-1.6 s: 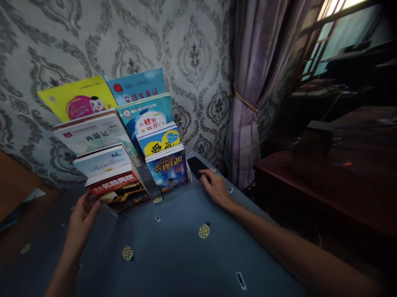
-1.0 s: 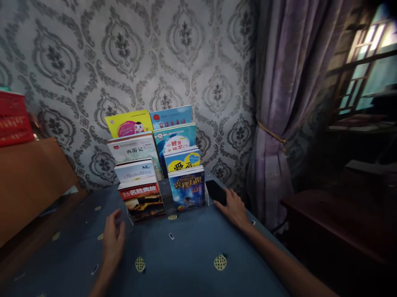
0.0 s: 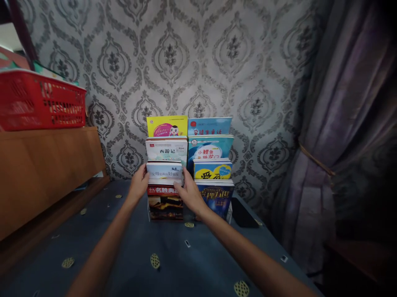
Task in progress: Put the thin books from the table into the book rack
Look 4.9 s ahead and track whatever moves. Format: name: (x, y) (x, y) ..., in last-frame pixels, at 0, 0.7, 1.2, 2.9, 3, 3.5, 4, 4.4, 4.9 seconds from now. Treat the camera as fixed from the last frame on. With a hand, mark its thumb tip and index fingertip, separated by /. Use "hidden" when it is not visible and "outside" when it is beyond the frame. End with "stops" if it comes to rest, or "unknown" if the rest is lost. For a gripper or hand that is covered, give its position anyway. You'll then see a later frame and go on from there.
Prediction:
left hand: (149, 172)/(151, 163) (149, 152)/(148, 144) (150, 146)/(146, 136) outside outside (198, 191)/(191, 175) unknown
right hand: (175, 182)/(180, 164) (178, 164)/(181, 148) (185, 160)/(184, 146) (250, 238)/(250, 223) (249, 233)/(253, 221) (233, 185)/(233, 174) (225, 169)/(226, 159) stops

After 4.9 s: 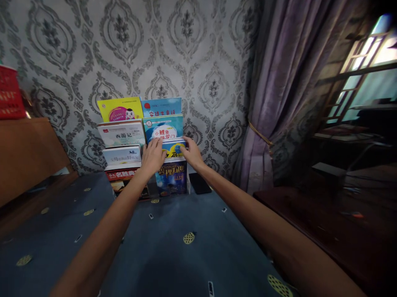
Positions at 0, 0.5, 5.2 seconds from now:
left hand: (165, 151)/(164, 140) (164, 153)/(164, 142) (160, 157)/(154, 144)

